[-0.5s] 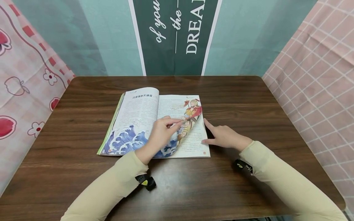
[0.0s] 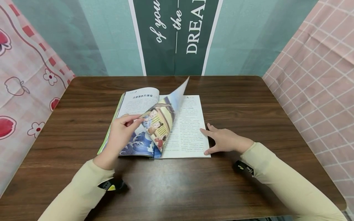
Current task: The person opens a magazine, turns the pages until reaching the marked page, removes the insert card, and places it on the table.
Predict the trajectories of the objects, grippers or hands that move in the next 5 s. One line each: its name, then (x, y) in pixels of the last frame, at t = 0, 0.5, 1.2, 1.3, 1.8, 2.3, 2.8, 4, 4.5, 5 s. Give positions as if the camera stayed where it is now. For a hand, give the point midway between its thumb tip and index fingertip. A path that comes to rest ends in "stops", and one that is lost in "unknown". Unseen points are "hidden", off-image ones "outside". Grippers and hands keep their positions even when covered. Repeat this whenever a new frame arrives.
left hand: (144, 118) (113, 132) (103, 152) (104, 153) (129, 137) (197, 138) (210, 139) (176, 126) (127, 128) (97, 140)
right hand: (207, 142) (207, 143) (206, 142) (206, 141) (207, 136) (207, 135) (207, 135) (207, 130) (207, 134) (207, 135)

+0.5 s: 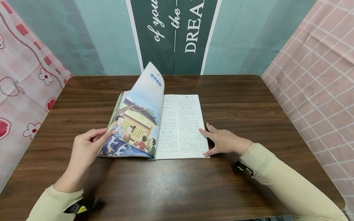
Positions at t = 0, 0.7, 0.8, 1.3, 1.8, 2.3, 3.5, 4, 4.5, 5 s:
left hand: (111, 133) (101, 154) (101, 154) (127, 138) (196, 138) (209, 140) (174, 127) (125, 129) (95, 141) (99, 151)
right hand: (206, 143) (205, 142) (205, 142) (206, 136) (206, 135) (206, 135) (206, 131) (207, 134) (206, 135) (205, 139)

